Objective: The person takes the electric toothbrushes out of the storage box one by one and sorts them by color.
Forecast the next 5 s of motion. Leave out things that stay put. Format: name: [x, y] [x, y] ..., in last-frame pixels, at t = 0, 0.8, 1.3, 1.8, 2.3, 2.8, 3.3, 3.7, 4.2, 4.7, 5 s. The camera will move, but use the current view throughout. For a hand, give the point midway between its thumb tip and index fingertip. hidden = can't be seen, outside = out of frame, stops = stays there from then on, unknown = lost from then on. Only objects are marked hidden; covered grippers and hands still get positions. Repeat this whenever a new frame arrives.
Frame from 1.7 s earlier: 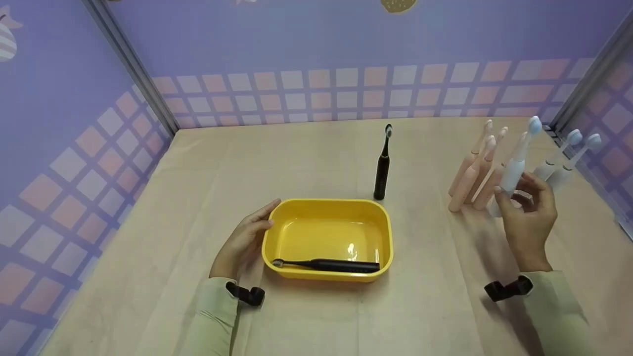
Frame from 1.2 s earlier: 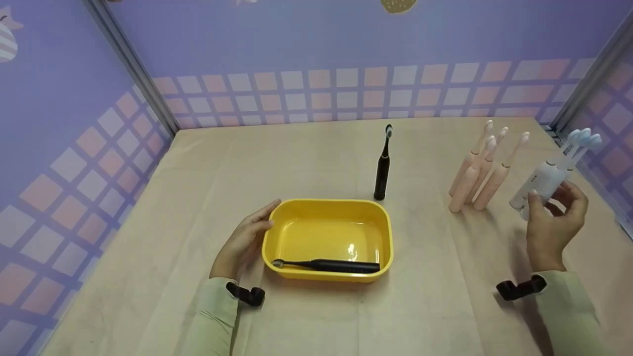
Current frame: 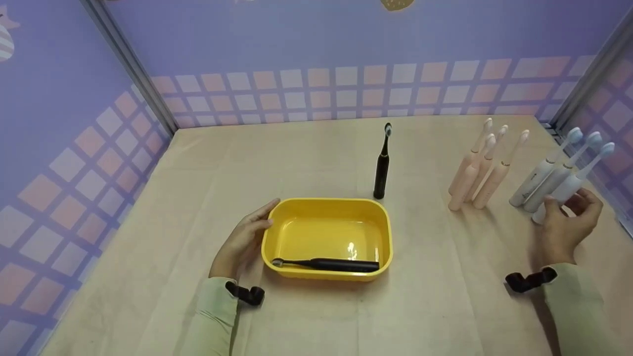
right hand: [557, 188] [558, 191] [557, 191] [564, 189] [573, 186] [565, 177] [533, 170] [499, 170] [451, 176] [409, 191] [387, 202]

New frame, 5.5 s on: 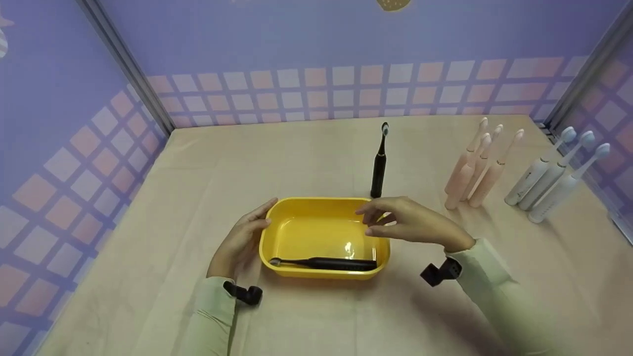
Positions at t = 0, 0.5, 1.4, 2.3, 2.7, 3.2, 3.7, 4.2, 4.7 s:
right hand: [357, 221] [342, 237] [328, 249] [330, 259] stops

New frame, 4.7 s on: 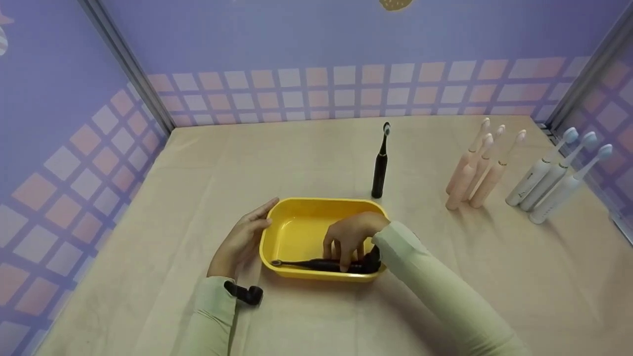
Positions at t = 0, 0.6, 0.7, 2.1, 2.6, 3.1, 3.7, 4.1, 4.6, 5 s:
black electric toothbrush: [327, 265] [329, 260] [329, 259] [330, 235] [334, 217] [343, 197] [367, 172] [380, 165] [392, 160] [396, 159]
right hand: [330, 263] [334, 258] [334, 257] [335, 234] [340, 219] [347, 201] [366, 180] [377, 174] [387, 168] [391, 167]

